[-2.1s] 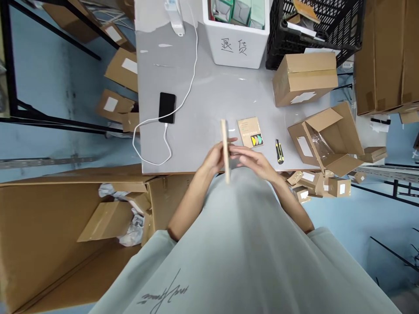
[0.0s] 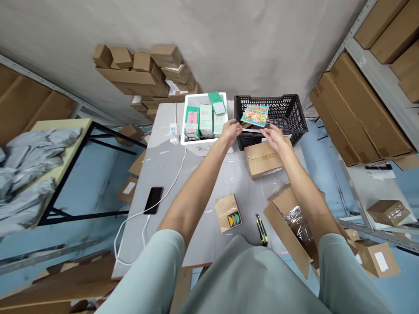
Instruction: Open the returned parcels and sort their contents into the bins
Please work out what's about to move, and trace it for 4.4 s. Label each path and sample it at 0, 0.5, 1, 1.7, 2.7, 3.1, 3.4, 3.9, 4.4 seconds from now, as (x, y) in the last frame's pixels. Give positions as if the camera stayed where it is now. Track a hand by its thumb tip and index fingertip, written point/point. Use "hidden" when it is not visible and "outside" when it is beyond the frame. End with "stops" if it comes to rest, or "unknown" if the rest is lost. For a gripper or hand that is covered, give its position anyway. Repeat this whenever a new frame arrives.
tan book with colored semicircles: (228, 213) (228, 213) (229, 215) (208, 259) (189, 259) (194, 275) (202, 270) (181, 267) (174, 272)
left hand: (241, 127)/(237, 118) (225, 193)/(224, 188) (227, 227)/(225, 220) (204, 255)/(215, 249) (176, 268)/(186, 244) (185, 281)/(197, 253) (191, 259)/(202, 244) (164, 264)/(173, 241) (158, 268)/(168, 244)
right hand: (263, 129)/(266, 121) (246, 184)/(246, 178) (237, 226)/(239, 223) (212, 256)/(213, 252) (202, 262)/(212, 237) unknown

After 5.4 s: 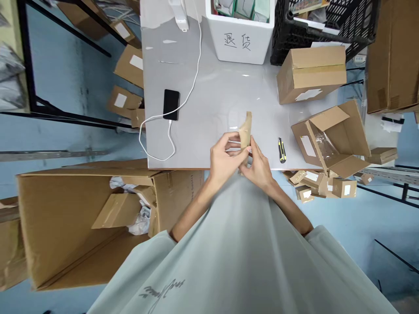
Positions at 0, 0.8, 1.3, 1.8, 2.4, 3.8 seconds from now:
tan book with colored semicircles: (245, 133) (249, 149) (245, 151) (248, 145) (246, 139) (298, 17)
left hand: (250, 147)/(242, 137) (231, 148)/(230, 135) (229, 144)/(232, 140) (234, 155)/(235, 144) (247, 145)/(242, 133) (298, 98)/(296, 94)
right hand: (237, 158)/(246, 137) (257, 150)/(256, 149) (251, 153)/(248, 150) (236, 157)/(239, 146) (245, 151)/(245, 138) (329, 82)/(328, 81)

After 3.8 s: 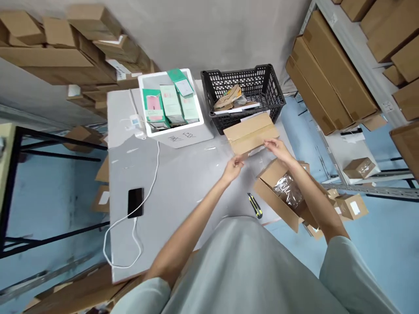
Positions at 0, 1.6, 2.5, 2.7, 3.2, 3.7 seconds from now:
opened cardboard box with plastic wrap: (285, 192) (296, 192) (295, 190) (292, 189) (335, 216) (389, 249)
left hand: (245, 162)/(243, 157) (272, 183)/(268, 175) (280, 182)/(274, 172) (278, 181)/(270, 168) (313, 205)/(311, 187) (359, 221)/(365, 217)
right hand: (263, 143)/(263, 141) (311, 212)/(305, 200) (313, 200)/(305, 194) (304, 201)/(304, 194) (344, 234)/(343, 229) (388, 272)/(381, 266)

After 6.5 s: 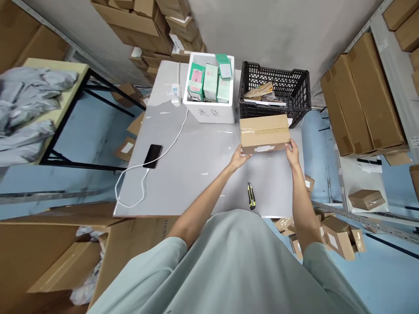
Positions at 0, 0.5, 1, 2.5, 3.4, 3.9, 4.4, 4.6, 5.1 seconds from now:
sealed cardboard box with white labels: (265, 134) (221, 161) (208, 176) (205, 177) stops
white handwritten paper sign: (289, 121) (289, 121) (289, 121) (274, 132) (281, 113) (280, 111) (279, 113) (279, 112) (283, 115)
flat book with white edge: (265, 102) (265, 102) (265, 102) (265, 102) (265, 102) (265, 102) (263, 100) (265, 100) (280, 102)
left hand: (252, 155)/(245, 143) (201, 184)/(195, 175) (178, 199)/(177, 191) (260, 142)/(266, 139) (268, 110)/(271, 108) (263, 110)/(265, 104) (260, 103)/(259, 105) (268, 103)/(266, 103) (285, 106)/(284, 108)
right hand: (284, 142)/(287, 137) (242, 180)/(247, 168) (222, 202)/(232, 190) (285, 141)/(284, 139) (295, 108)/(295, 110) (293, 113)/(291, 109) stops

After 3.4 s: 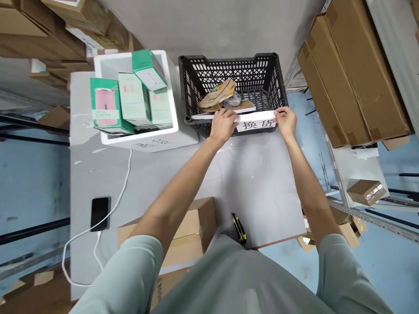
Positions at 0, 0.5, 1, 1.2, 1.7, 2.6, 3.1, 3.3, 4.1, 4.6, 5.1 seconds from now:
sealed cardboard box with white labels: (172, 235) (172, 235) (172, 235) (172, 235) (172, 235) (172, 235) (175, 236) (172, 240) (181, 251) (183, 249) (175, 254)
white handwritten paper sign: (256, 121) (254, 120) (253, 122) (253, 121) (259, 124) (259, 130) stops
flat book with white edge: (226, 110) (226, 110) (227, 109) (230, 109) (251, 108) (249, 115) stops
left hand: (237, 123)/(241, 118) (230, 123)/(232, 113) (224, 114)/(224, 115) (235, 112)/(234, 112) (259, 112)/(258, 113) (163, 214)/(165, 203) (143, 267)/(147, 252) (143, 274)/(143, 255) (145, 268)/(150, 253) (162, 285)/(161, 265) (131, 281)/(138, 260)
right hand: (273, 111)/(273, 112) (272, 119)/(269, 114) (271, 118)/(268, 114) (270, 118)/(267, 114) (271, 121)/(267, 114) (246, 188)/(246, 178) (208, 248)/(214, 231) (199, 262)/(212, 237) (204, 249)/(215, 231) (199, 279)/(217, 241) unknown

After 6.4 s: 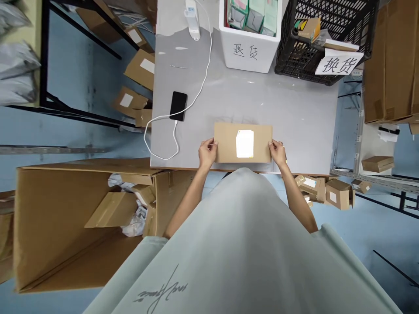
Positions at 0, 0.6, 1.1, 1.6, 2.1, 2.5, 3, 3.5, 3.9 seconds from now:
yellow and black utility knife: (283, 153) (283, 153) (283, 153) (283, 153) (283, 152) (258, 133) (227, 143) stops
left hand: (218, 141)/(215, 139) (229, 163)/(220, 150) (218, 147)/(216, 142) (217, 142)/(216, 143) (219, 146)/(217, 143) stops
right hand: (269, 141)/(267, 145) (262, 163)/(265, 153) unknown

